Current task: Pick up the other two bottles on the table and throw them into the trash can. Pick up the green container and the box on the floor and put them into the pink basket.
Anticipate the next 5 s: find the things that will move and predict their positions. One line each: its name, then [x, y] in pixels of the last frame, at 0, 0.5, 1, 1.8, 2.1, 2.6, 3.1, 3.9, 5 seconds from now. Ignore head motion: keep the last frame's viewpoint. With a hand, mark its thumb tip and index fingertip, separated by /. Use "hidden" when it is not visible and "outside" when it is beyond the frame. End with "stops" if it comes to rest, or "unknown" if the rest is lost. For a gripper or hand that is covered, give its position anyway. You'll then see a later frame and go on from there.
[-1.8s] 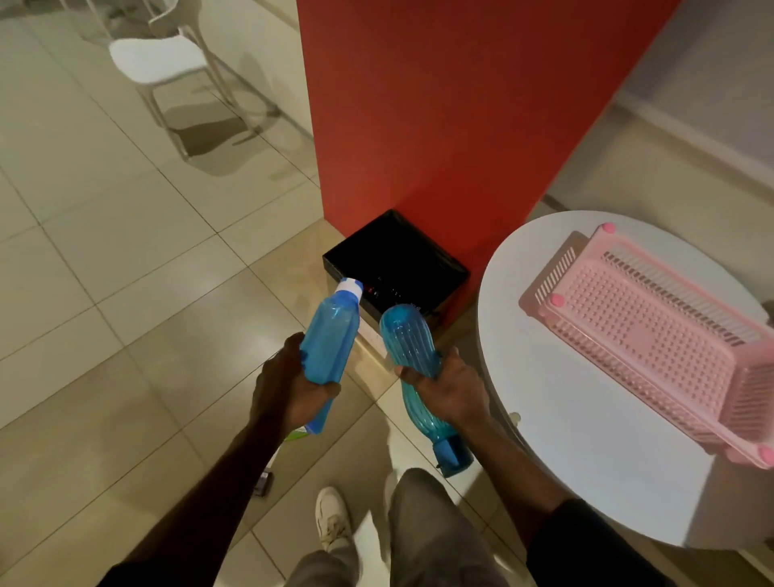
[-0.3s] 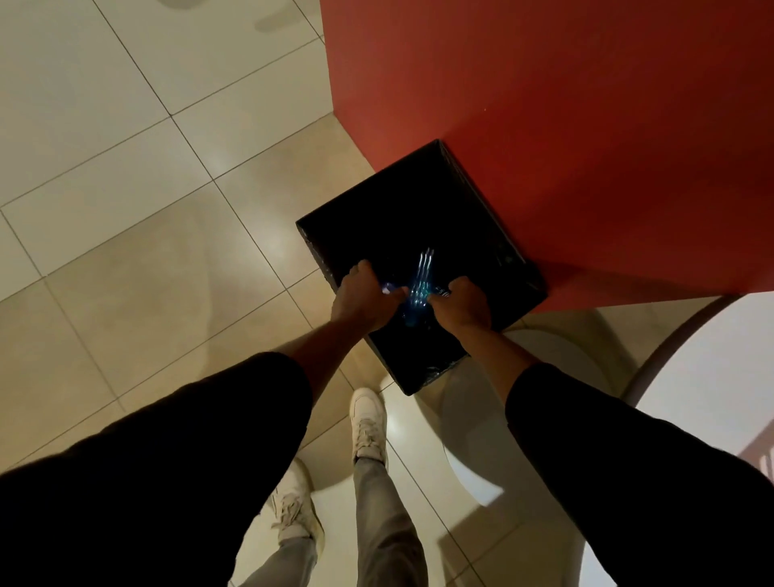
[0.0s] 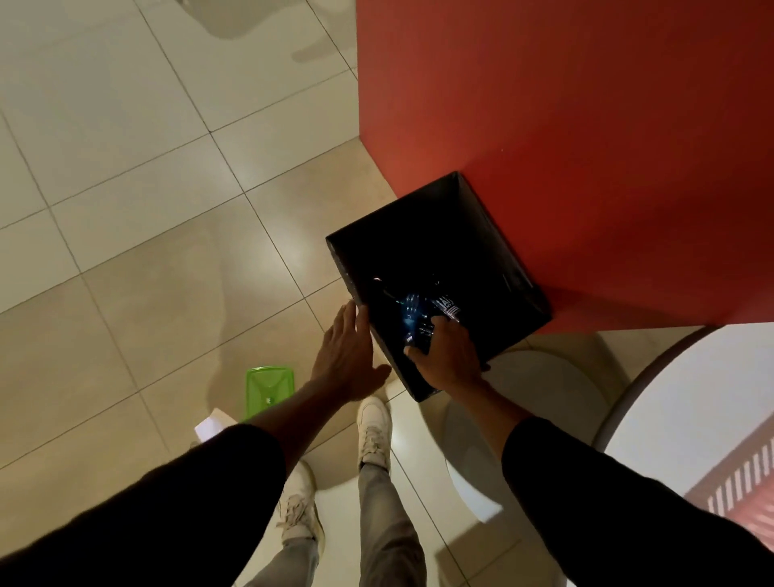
green plastic container lid: [270, 391] [270, 391] [270, 391] [270, 391] [270, 391] [274, 396] [273, 400] [251, 508] outside
small black printed box: [208, 468] [208, 468] [208, 468] [208, 468] [208, 468] [209, 461] [201, 478] [114, 566] outside
left hand: [391, 366]/[362, 304] [275, 470]/[233, 387] outside outside/[101, 547] [190, 530]/[155, 493] [232, 477]/[187, 450] [219, 501]/[177, 469] outside/[87, 531] outside
right hand: [406, 350]/[434, 323] [289, 433]/[332, 370] outside/[218, 515] [185, 529]/[222, 476] [220, 473]/[249, 441] [255, 417]/[292, 399] [263, 417]/[284, 408] [238, 564]/[251, 548] outside

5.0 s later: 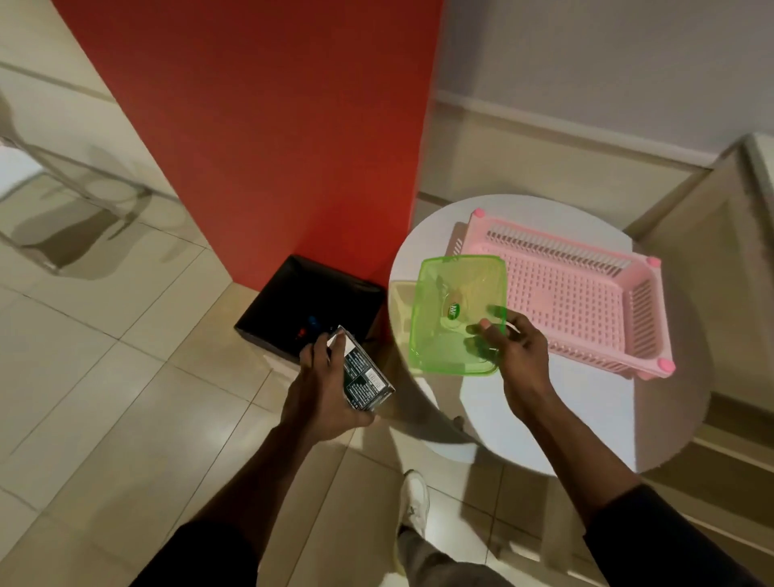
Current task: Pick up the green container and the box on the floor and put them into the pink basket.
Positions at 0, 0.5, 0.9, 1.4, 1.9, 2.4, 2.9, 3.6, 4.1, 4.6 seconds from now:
green plastic container lid: [457, 313] [532, 271] [499, 281] [496, 283] [492, 274] stops
small black printed box: [358, 370] [432, 310] [449, 269] [480, 259] [548, 276] [570, 285] [562, 283] [554, 274] stops
left hand: [379, 423]/[341, 333] [451, 356]/[423, 272] [458, 311]/[446, 234] [481, 300]/[484, 226] [538, 311]/[558, 250] [556, 319]/[575, 262] [548, 314]/[569, 261] [544, 303]/[559, 257] [503, 304]/[497, 258] [366, 396]/[331, 345]
right hand: [482, 326]/[488, 315] [555, 281]/[559, 277] [514, 293]/[525, 287] [509, 294]/[525, 298] [605, 328]/[627, 316] [631, 338]/[647, 333] [634, 333]/[662, 324] [631, 335]/[655, 331] [587, 327]/[607, 312] [408, 373]/[419, 337]

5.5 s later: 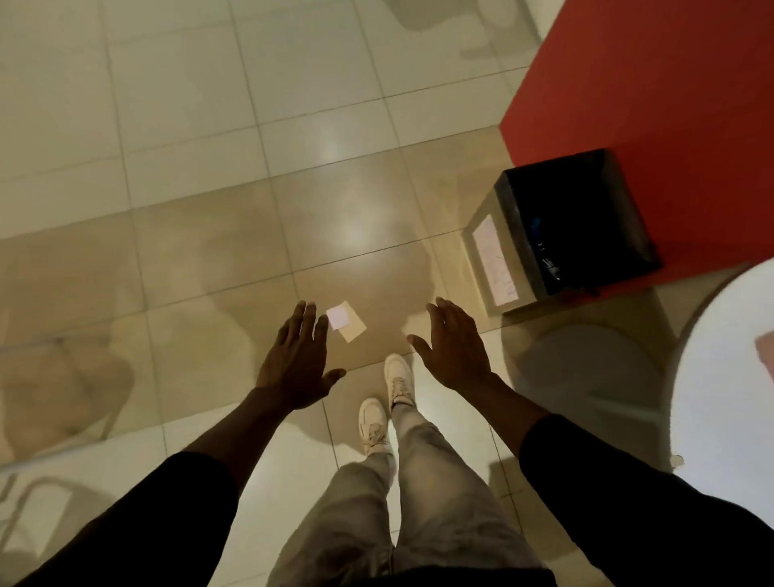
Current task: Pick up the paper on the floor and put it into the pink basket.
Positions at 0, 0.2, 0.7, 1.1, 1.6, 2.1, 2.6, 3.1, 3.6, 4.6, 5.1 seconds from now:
small white paper: [337, 317] [337, 317] [337, 317] [337, 317] [334, 319] [325, 320] [325, 305] [365, 313] [500, 334] outside outside
tan paper card: [351, 324] [351, 324] [351, 324] [351, 324] [347, 316] [352, 316] [363, 304] [415, 301] [555, 345] outside outside
left hand: [341, 370]/[316, 318] [325, 355]/[302, 317] [334, 335]/[318, 332] [337, 318]/[321, 325] [344, 324]/[327, 328] [338, 330]/[325, 330] [333, 320]/[330, 323] [362, 325]/[364, 329] [472, 323]/[484, 325] outside outside
right hand: [410, 339]/[432, 314] [387, 328]/[403, 307] [361, 321]/[365, 305] [349, 328]/[364, 313] [346, 336]/[358, 314] [353, 325]/[363, 321] [375, 312]/[379, 316] [428, 312]/[433, 318] [565, 378]/[564, 379] outside outside

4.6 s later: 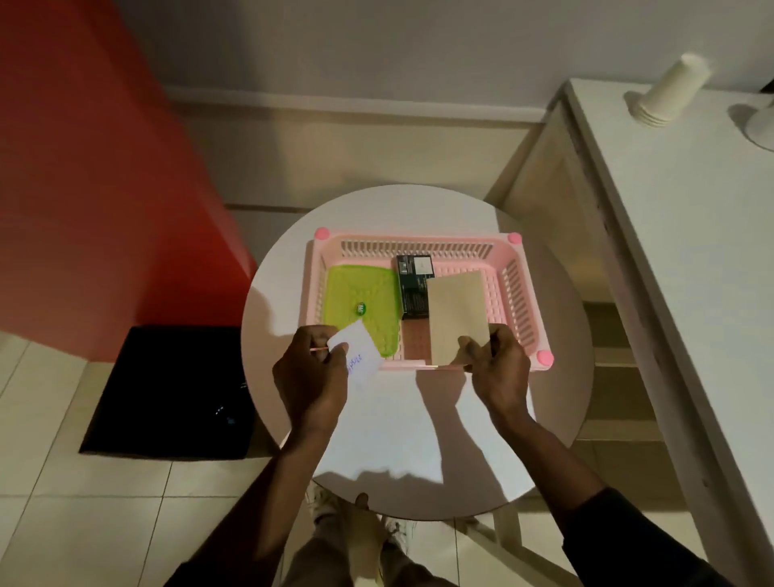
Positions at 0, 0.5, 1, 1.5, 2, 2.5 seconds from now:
small white paper: [356, 351] [428, 328] [442, 332] [444, 320] [441, 326] [440, 329]
tan paper card: [458, 316] [502, 303] [495, 294] [478, 290] [470, 290] [471, 289]
left hand: [343, 341]/[335, 331] [421, 319]/[426, 315] [416, 334]/[417, 319] [468, 344]/[432, 354] [473, 366]/[430, 359] [472, 366]/[428, 364]
right hand: [469, 339]/[477, 334] [505, 329]/[518, 329] [495, 315]/[509, 307] [482, 314]/[491, 301] [461, 325]/[471, 313] [457, 324]/[466, 313]

